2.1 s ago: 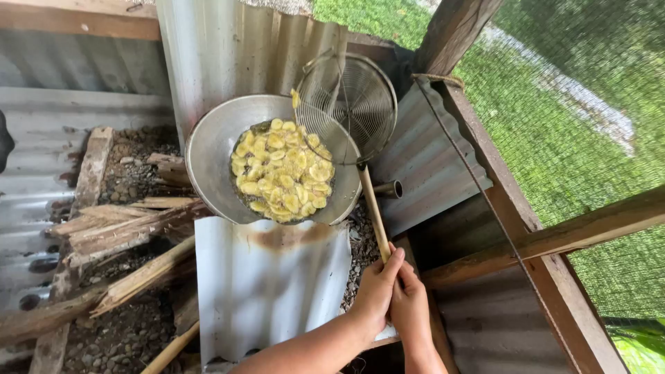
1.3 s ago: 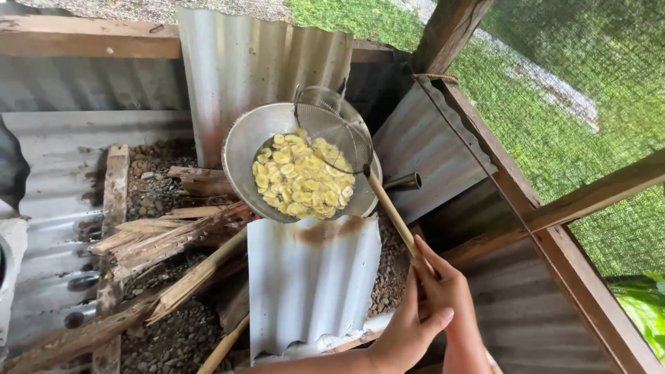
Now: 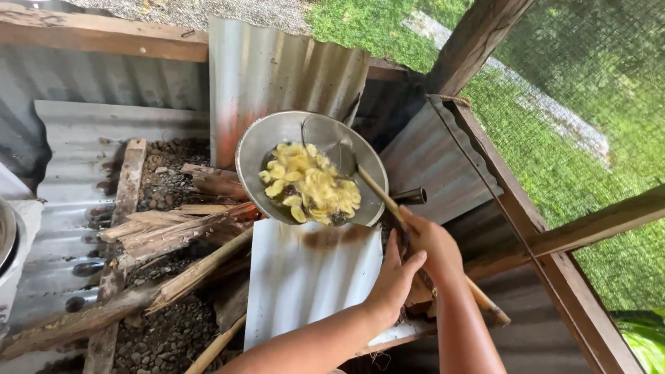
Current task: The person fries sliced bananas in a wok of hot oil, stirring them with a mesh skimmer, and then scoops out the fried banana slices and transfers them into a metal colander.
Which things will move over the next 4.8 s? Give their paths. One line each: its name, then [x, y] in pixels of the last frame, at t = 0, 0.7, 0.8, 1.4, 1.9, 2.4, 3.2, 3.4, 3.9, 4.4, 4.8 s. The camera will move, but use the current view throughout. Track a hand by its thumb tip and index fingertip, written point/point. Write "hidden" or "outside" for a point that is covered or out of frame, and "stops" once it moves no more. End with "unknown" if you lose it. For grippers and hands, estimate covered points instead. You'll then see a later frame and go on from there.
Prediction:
wire mesh skimmer with wooden handle: [368, 180] [381, 186] [370, 191] [370, 186] [382, 202] [372, 183] [368, 190] [366, 203] [373, 189] [360, 184] [368, 186]
left hand: [424, 251]/[395, 229] [428, 250]/[402, 234] [430, 246]/[403, 234] [421, 244]/[399, 227] [431, 256]/[408, 241] [413, 249]/[393, 239] [409, 246]/[394, 237] [414, 245]/[405, 231] [415, 245]/[404, 234] [405, 239]/[401, 227] [416, 241]/[422, 232]
right hand: [410, 230]/[405, 206] [413, 235]/[414, 215] [405, 243]/[406, 222] [420, 243]/[414, 214] [440, 252]/[430, 228] [411, 229]/[408, 213] [417, 247]/[408, 226] [423, 253]/[409, 229] [412, 235]/[407, 214] [403, 236]/[392, 208] [421, 246]/[408, 220]

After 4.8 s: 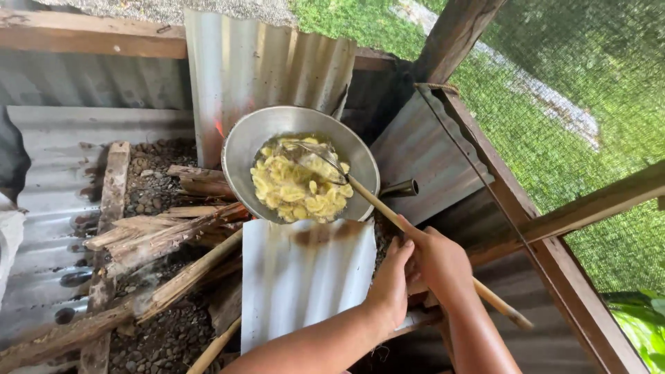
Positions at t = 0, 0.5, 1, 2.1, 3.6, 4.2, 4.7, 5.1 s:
wire mesh skimmer with wooden handle: [359, 188] [380, 172] [364, 172] [381, 180] [375, 193] [377, 167] [360, 207] [374, 224]
left hand: [410, 243]/[416, 233] [409, 253]/[408, 246] [403, 251]/[402, 239] [412, 268]/[401, 246] [419, 260]/[402, 246] [405, 251]/[390, 240] [408, 258]/[403, 242] [422, 270]/[407, 251]
right hand: [415, 248]/[401, 221] [422, 231]/[417, 207] [398, 214]/[395, 199] [428, 242]/[420, 217] [424, 253]/[416, 229] [411, 217]/[407, 199] [415, 266]/[407, 242] [439, 277]/[424, 251]

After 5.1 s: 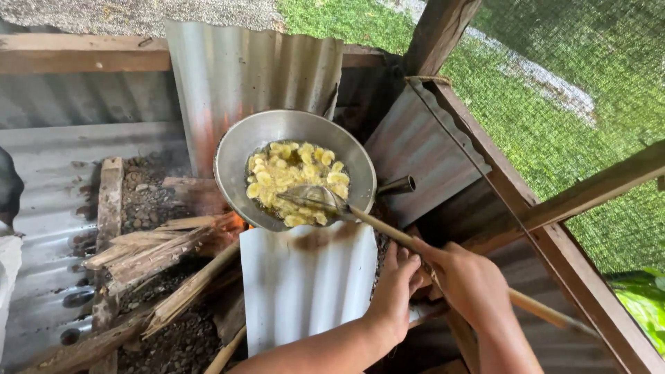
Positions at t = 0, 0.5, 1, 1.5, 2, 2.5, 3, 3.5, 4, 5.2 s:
wire mesh skimmer with wooden handle: [364, 216] [355, 186] [341, 183] [352, 198] [367, 174] [336, 184] [343, 195] [376, 164] [361, 170] [362, 159]
left hand: [414, 258]/[400, 240] [405, 251]/[390, 238] [392, 242]/[385, 225] [402, 235]/[403, 227] [403, 241]/[401, 229] [383, 236]/[388, 229] [388, 246]/[391, 229] [397, 236]/[399, 246] [391, 231]/[388, 222] [385, 229]/[379, 222]
right hand: [432, 263]/[415, 239] [395, 216]/[396, 235] [383, 223]/[377, 202] [416, 253]/[403, 230] [401, 215]/[399, 205] [376, 221]/[370, 202] [406, 254]/[388, 227] [417, 216]/[409, 194] [392, 210]/[388, 190] [406, 202]/[401, 184]

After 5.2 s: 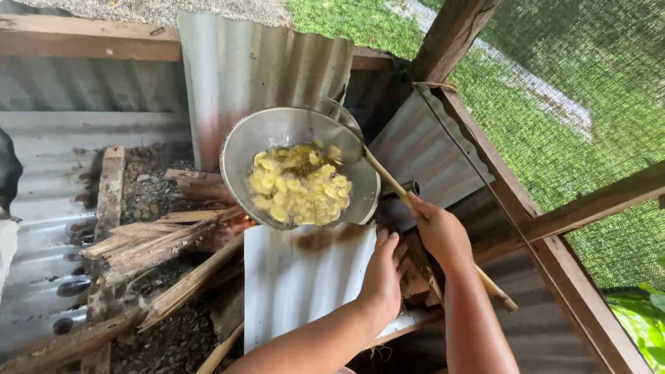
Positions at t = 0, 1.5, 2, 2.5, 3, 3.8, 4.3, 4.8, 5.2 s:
wire mesh skimmer with wooden handle: [376, 166] [380, 181] [375, 179] [391, 169] [380, 168] [362, 208] [358, 182] [348, 180] [360, 192]
left hand: [395, 237]/[388, 230] [423, 253]/[417, 238] [430, 251]/[424, 245] [444, 277]/[417, 246] [438, 287]/[428, 256] [406, 262]/[397, 244] [398, 247]/[386, 236] [395, 244]/[389, 231] [398, 245]/[388, 242]
right hand: [416, 212]/[413, 194] [410, 275]/[410, 251] [409, 262]/[408, 240] [416, 242]/[420, 224] [411, 238]/[419, 220] [418, 252]/[413, 232] [401, 224]/[397, 205] [395, 225]/[391, 203] [404, 234]/[399, 214]

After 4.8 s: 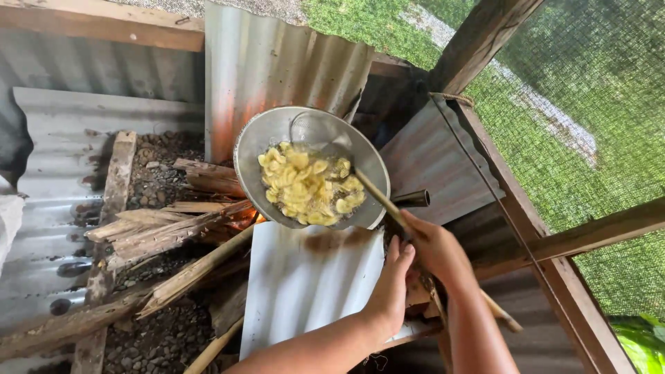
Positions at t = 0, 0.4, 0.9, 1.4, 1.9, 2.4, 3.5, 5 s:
wire mesh skimmer with wooden handle: [366, 182] [376, 194] [361, 189] [372, 204] [400, 185] [373, 193] [387, 193] [365, 194]
right hand: [408, 230]/[406, 208] [417, 240]/[413, 220] [403, 233]/[399, 213] [434, 263]/[422, 234] [431, 232]/[427, 214] [406, 239]/[401, 213] [418, 237]/[413, 218] [405, 239]/[397, 218]

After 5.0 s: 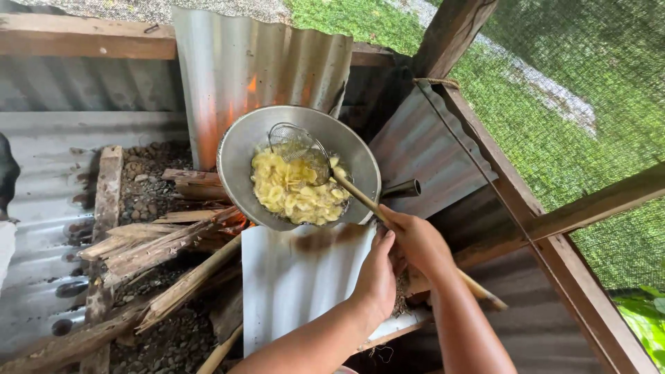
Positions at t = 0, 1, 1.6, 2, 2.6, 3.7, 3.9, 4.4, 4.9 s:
wire mesh skimmer with wooden handle: [348, 186] [383, 169] [354, 179] [347, 199] [356, 206] [352, 186] [349, 205] [371, 190] [371, 176]
left hand: [390, 234]/[394, 218] [416, 234]/[420, 224] [399, 230]/[392, 213] [405, 238]/[406, 221] [415, 247]/[419, 239] [397, 234]/[398, 218] [406, 242]/[405, 224] [419, 247]/[424, 229] [411, 235]/[411, 222]
right hand: [392, 227]/[383, 206] [415, 251]/[413, 203] [388, 211]/[385, 210] [407, 252]/[388, 218] [425, 266]/[404, 232] [405, 236]/[393, 214] [412, 250]/[392, 221] [427, 247]/[410, 218] [416, 226]/[406, 202]

